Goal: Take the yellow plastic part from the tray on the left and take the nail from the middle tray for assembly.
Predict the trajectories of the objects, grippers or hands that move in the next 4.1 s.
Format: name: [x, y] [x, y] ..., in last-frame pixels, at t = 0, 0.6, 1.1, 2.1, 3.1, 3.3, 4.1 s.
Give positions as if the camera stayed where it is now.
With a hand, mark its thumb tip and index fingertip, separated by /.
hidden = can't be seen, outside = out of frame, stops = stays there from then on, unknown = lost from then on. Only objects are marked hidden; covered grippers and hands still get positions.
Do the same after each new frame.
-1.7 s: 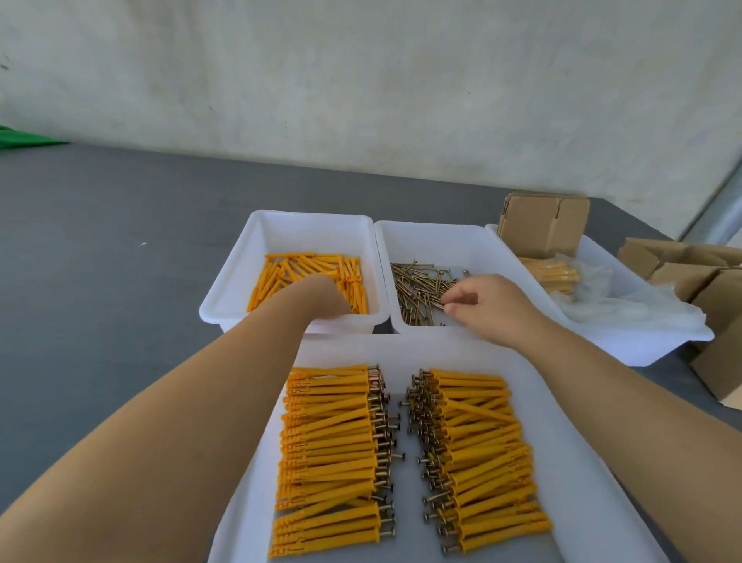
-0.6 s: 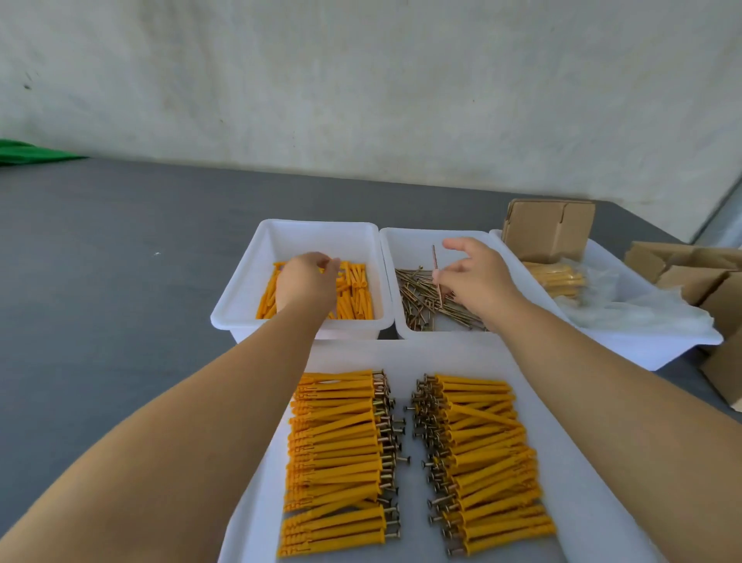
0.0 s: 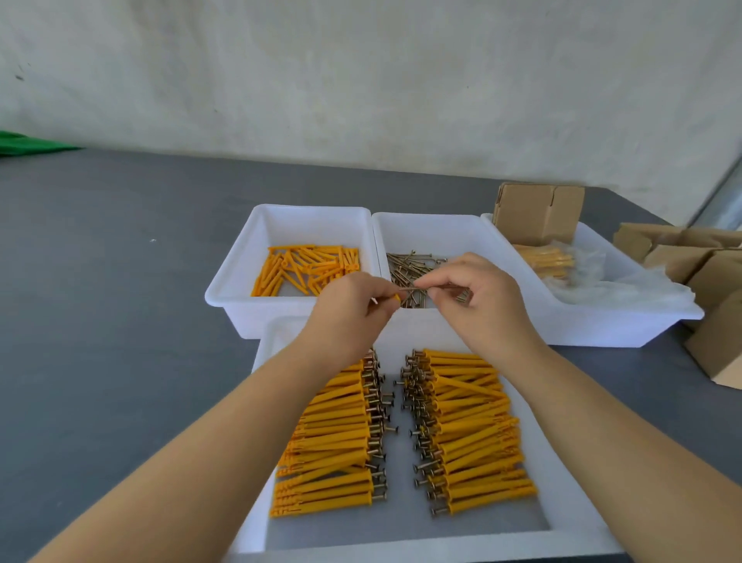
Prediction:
yellow plastic wall plug: [383, 302] [379, 307] [369, 317] [351, 337] [327, 349] stops
long metal nail: [417, 289] [428, 298] [397, 296] [373, 335] hidden hidden hidden
left hand: [393, 293]/[404, 291] [389, 306]/[398, 307] [393, 303]/[399, 282] [351, 263]/[345, 248] [337, 305]/[327, 296] [342, 298]/[334, 294] [351, 234]/[335, 259]
right hand: [431, 289]/[414, 279] [427, 295]/[411, 292] [370, 307]/[388, 243] [376, 334]/[378, 332] [427, 314]/[436, 306] [422, 319]/[422, 314] [436, 272]/[438, 268]

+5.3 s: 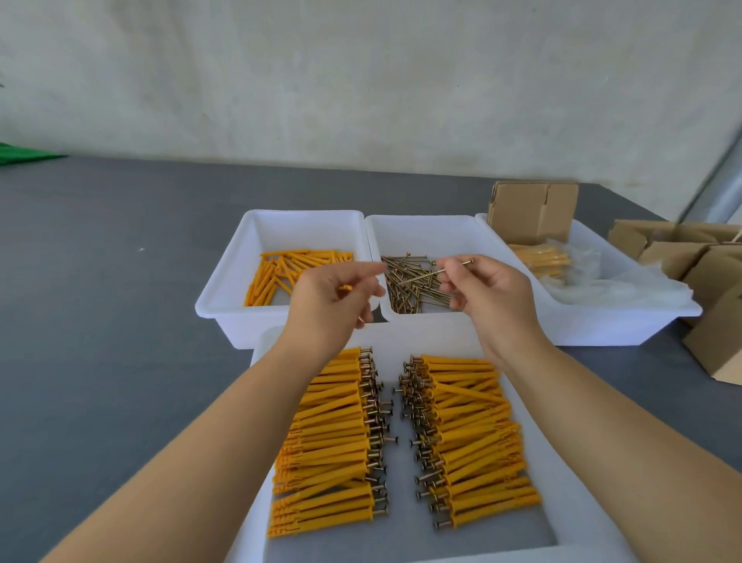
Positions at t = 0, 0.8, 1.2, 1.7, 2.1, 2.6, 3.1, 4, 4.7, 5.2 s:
yellow plastic wall plug: [351, 294] [390, 300] [381, 320] [326, 356] [324, 355] [324, 355] [324, 355] [324, 355] hidden hidden
long metal nail: [438, 272] [414, 289] [392, 311] [360, 353] hidden hidden hidden hidden hidden hidden
yellow plastic wall plug: hidden hidden hidden hidden hidden hidden hidden [340, 244] [390, 354] [395, 343]
long metal nail: hidden hidden hidden hidden hidden hidden hidden [448, 278] [454, 281] [422, 294]
left hand: [367, 279]/[382, 266] [395, 302]/[396, 294] [378, 303]/[377, 293] [318, 262]/[321, 259] [316, 270]/[328, 274] [331, 304]/[322, 298] [330, 286]/[335, 276] [343, 235]/[354, 239] [421, 319]/[424, 311] [421, 301]/[423, 280]
right hand: [448, 264]/[439, 261] [418, 281]/[409, 258] [394, 307]/[380, 293] [350, 351]/[339, 342] [420, 289]/[411, 291] [424, 301]/[425, 296] [401, 318]/[404, 315] [453, 265]/[466, 238] [463, 265]/[474, 240] [435, 271]/[420, 273]

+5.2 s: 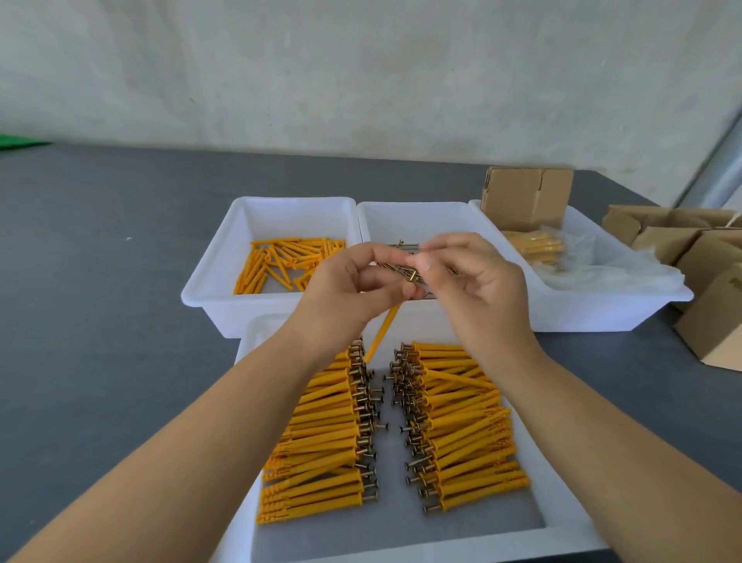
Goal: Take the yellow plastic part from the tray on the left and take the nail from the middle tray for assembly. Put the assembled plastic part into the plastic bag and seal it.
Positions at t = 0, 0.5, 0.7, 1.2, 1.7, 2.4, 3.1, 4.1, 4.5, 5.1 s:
white tub of yellow plugs: [279, 261] [279, 261] [279, 261] [279, 261] [279, 261] [279, 261] [173, 244] [126, 256] stops
white tub of nails: [420, 248] [420, 248] [420, 248] [420, 248] [420, 248] [428, 252] [319, 252] [275, 260] stops
white tub of packaging supplies: [579, 270] [579, 270] [579, 270] [579, 270] [579, 270] [579, 270] [463, 253] [429, 254] stops
yellow plastic wall plug: [384, 329] [456, 329] [456, 349] [453, 346] [453, 346] [453, 346] hidden hidden hidden hidden
long metal nail: [412, 279] [413, 324] hidden hidden hidden hidden hidden hidden hidden hidden
clear zip bag: hidden hidden hidden hidden hidden hidden hidden [419, 270] [412, 241] [384, 233]
left hand: [410, 287]/[413, 265] [427, 321]/[422, 321] [434, 337]/[435, 342] [439, 331]/[452, 331] [364, 272]/[364, 245] [386, 276]/[382, 276] [243, 270]/[249, 264] [353, 257]/[371, 240] [361, 254]/[370, 237] [374, 223]/[377, 229]
right hand: [424, 255]/[409, 257] [495, 236]/[468, 236] [480, 244]/[457, 244] [462, 255]/[445, 249] [477, 258]/[464, 245] [508, 271]/[508, 266] [388, 263]/[390, 261] [405, 266]/[408, 271] [437, 215]/[422, 221] [391, 228]/[387, 230]

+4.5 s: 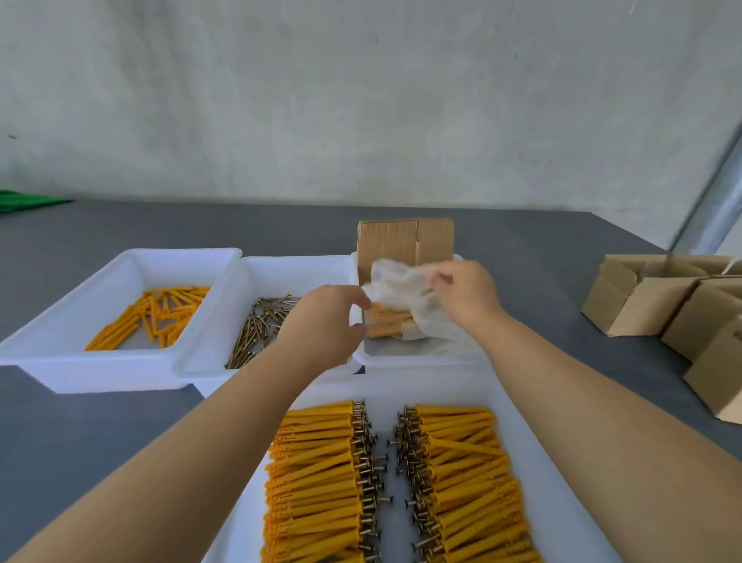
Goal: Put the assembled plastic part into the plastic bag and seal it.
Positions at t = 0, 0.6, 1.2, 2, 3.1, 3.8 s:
clear zip bag: [412, 300] [383, 299] [398, 340] [410, 340] [400, 316] [407, 474]
left hand: [362, 317]/[370, 299] [373, 291]/[376, 295] [354, 337]/[356, 339] [338, 320]/[346, 321] [359, 334]/[356, 326] [370, 368]/[379, 378]
right hand: [435, 274]/[421, 279] [390, 295]/[386, 295] [434, 334]/[441, 327] [453, 297]/[432, 306] [417, 337]/[410, 310] [401, 400]/[393, 385]

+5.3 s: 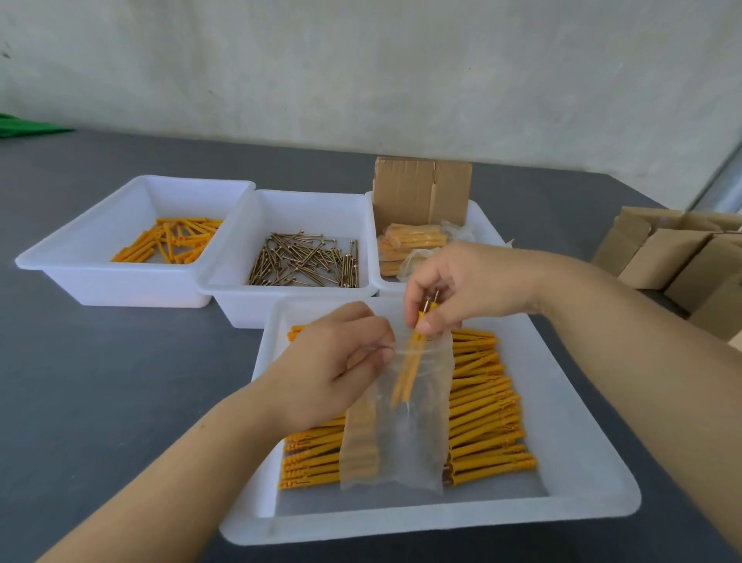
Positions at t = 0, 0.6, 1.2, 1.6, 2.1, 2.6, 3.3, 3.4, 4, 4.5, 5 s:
clear zip bag: [398, 412] [377, 426] [376, 431] [377, 431] [376, 431] [377, 430] [379, 418] [380, 424] [370, 427] stops
bunch of yellow plugs with nails: [413, 354] [391, 442] [390, 446] [392, 448] [390, 447] [391, 447] [394, 427] [395, 439] hidden hidden hidden
bunch of yellow plugs with nails: hidden hidden hidden hidden hidden hidden [479, 335] [484, 312] [390, 452] [383, 450] [382, 451]
left hand: [386, 350]/[389, 359] [385, 354]/[380, 369] [386, 357]/[378, 372] [388, 358]/[383, 372] [391, 356]/[387, 367] [389, 357]/[383, 368] [377, 333]/[372, 355] [381, 344]/[379, 362] [385, 346]/[386, 362] stops
right hand: [416, 329]/[407, 323] [454, 385]/[438, 370] [468, 373]/[460, 379] [477, 368]/[467, 379] [466, 361]/[474, 366] [476, 374]/[473, 388] [464, 337]/[466, 330] [472, 313]/[473, 307] [401, 288]/[399, 309] [459, 396]/[434, 387] [459, 378]/[435, 380]

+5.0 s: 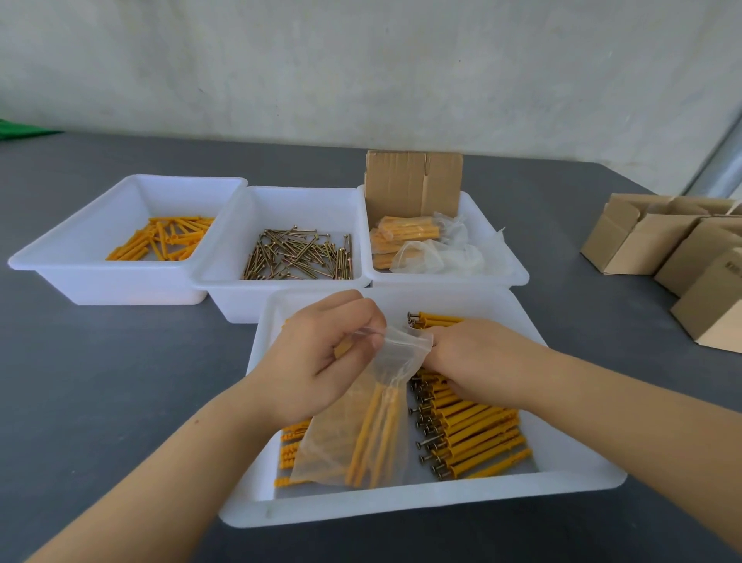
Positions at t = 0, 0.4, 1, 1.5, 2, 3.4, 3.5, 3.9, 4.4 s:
bunch of yellow plugs with nails: hidden [445, 336] [366, 423] [364, 427] [365, 427] hidden hidden hidden hidden
bunch of yellow plugs with nails: hidden hidden hidden [436, 325] [465, 300] [353, 429] [353, 427] [353, 429] hidden
bunch of yellow plugs with nails: hidden hidden hidden hidden hidden [457, 337] [473, 324] [418, 283] [364, 420]
right hand: [452, 365]/[429, 367] [451, 343]/[452, 341] [395, 301]/[388, 306] [438, 333]/[433, 318] [449, 297]/[450, 284] [460, 350]/[459, 341] [462, 321]/[469, 316] [419, 275]/[414, 271] [426, 308]/[414, 307]

